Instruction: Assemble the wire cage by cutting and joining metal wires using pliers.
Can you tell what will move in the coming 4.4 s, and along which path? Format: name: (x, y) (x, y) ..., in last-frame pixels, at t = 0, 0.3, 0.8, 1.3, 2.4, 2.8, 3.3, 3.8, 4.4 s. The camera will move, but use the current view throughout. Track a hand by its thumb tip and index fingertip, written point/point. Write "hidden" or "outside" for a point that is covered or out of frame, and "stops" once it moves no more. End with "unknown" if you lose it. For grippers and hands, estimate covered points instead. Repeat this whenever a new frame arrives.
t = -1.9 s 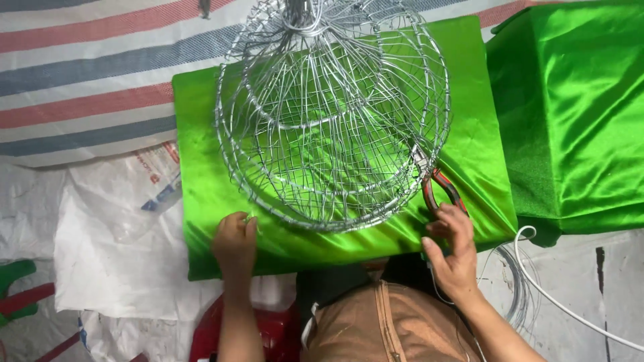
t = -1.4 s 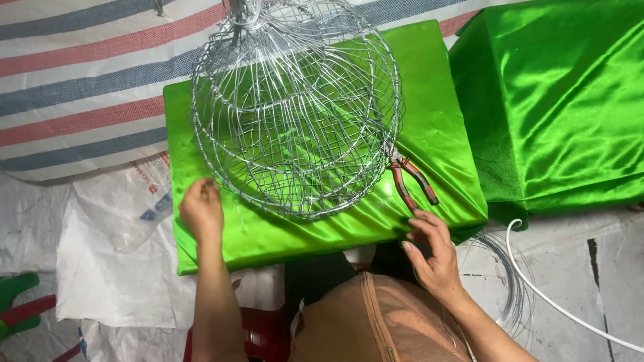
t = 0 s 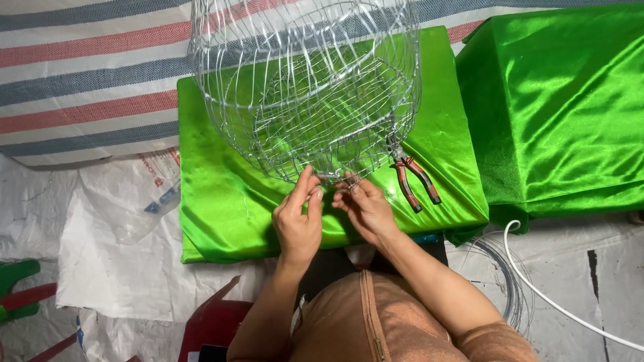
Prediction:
silver wire cage: (305, 75) (304, 72) (301, 70) (299, 68) (296, 65) (292, 56) (289, 64) (289, 69) (294, 80)
red and black pliers: (408, 173) (408, 173) (408, 173) (408, 173) (405, 164) (408, 159) (355, 187) (351, 181) (344, 188)
left hand: (316, 193)/(309, 168) (322, 185)/(306, 159) (318, 177)/(304, 159) (308, 177)/(297, 161) (313, 165)/(304, 137) (305, 139)/(298, 111) (314, 149)/(303, 127) (314, 152)/(300, 132) (316, 156)/(312, 142)
right hand: (353, 186)/(347, 177) (346, 177)/(345, 168) (347, 181)/(339, 169) (333, 176)/(331, 169) (399, 186)/(414, 184) (414, 177)/(423, 181) (351, 234)/(347, 209) (340, 223)/(340, 211) (326, 231)/(328, 208)

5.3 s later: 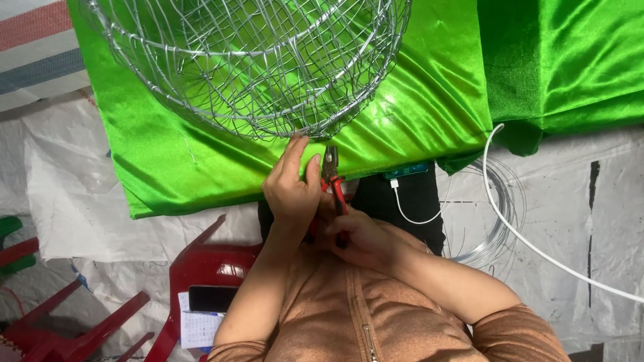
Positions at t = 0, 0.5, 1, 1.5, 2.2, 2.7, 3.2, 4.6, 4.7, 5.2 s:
red and black pliers: (333, 187) (384, 204) (445, 103) (455, 106) stops
teal power bank: (404, 172) (404, 172) (404, 172) (404, 172) (411, 191) (406, 188) stops
left hand: (316, 154)/(307, 139) (312, 222)/(321, 219) (370, 190)/(364, 173) (389, 185)/(374, 170) (393, 190)/(388, 197) (383, 186)/(382, 193) (382, 184)/(381, 191) (388, 189)/(384, 199) (390, 190)/(385, 199) (371, 204)/(368, 200)
right hand: (319, 234)/(308, 200) (368, 229)/(364, 207) (432, 137)/(454, 129) (402, 204)/(412, 201) (408, 212)/(413, 206) (406, 211)/(410, 206) (400, 205)/(406, 203) (396, 207)/(412, 212) (396, 208)/(411, 212) (403, 219)/(423, 217)

